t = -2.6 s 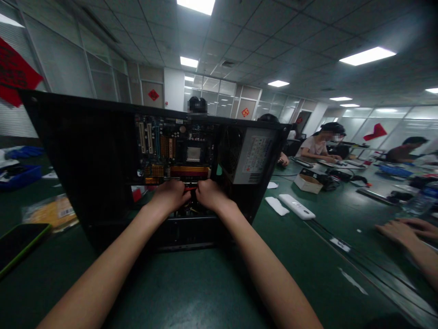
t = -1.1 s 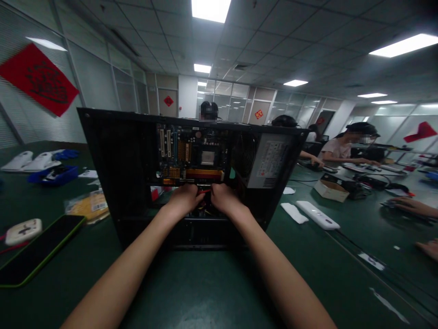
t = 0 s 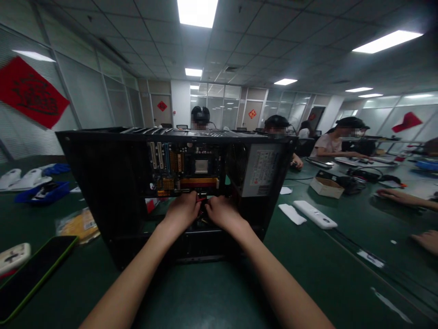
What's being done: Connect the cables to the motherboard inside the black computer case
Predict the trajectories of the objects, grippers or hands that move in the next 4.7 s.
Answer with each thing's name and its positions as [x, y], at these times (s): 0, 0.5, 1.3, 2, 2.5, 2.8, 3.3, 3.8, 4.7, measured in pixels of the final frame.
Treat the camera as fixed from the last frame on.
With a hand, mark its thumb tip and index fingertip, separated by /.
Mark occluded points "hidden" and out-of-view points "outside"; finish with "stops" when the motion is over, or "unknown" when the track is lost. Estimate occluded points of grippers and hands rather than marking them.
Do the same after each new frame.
left hand: [199, 203]/[196, 203] [200, 204]/[198, 204] [190, 198]/[193, 190] [192, 200]/[193, 196] [192, 202]/[193, 197] [192, 201]/[193, 198] stops

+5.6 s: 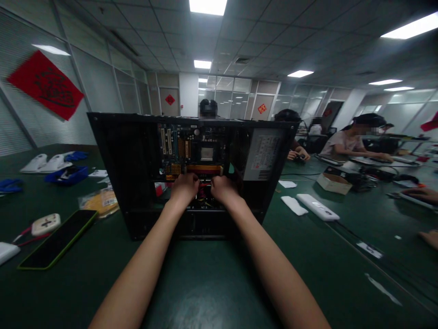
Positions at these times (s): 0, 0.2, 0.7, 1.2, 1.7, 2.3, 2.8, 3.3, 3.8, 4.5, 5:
left hand: [198, 180]/[199, 180] [204, 181]/[204, 184] [206, 188]/[204, 188] [206, 186]/[204, 185] [197, 176]/[200, 175] [196, 181]/[203, 175] [196, 188]/[198, 185] [196, 187]/[197, 184] stops
right hand: [213, 185]/[213, 187] [213, 183]/[214, 185] [214, 180]/[215, 184] [210, 182]/[208, 177] [211, 179]/[206, 174] [210, 181]/[208, 180] [212, 188]/[211, 187] stops

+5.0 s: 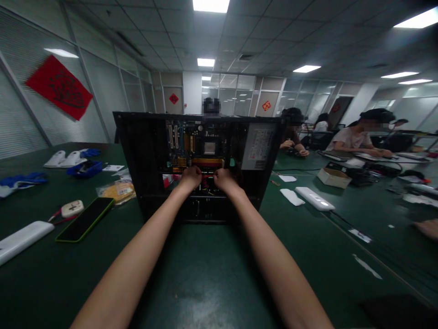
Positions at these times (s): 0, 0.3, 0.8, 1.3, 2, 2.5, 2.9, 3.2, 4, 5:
left hand: [198, 175]/[201, 174] [202, 177]/[207, 176] [205, 181]/[206, 179] stops
right hand: [215, 176]/[213, 178] [211, 181]/[213, 183] [210, 183]/[211, 187] [215, 177]/[215, 178] stops

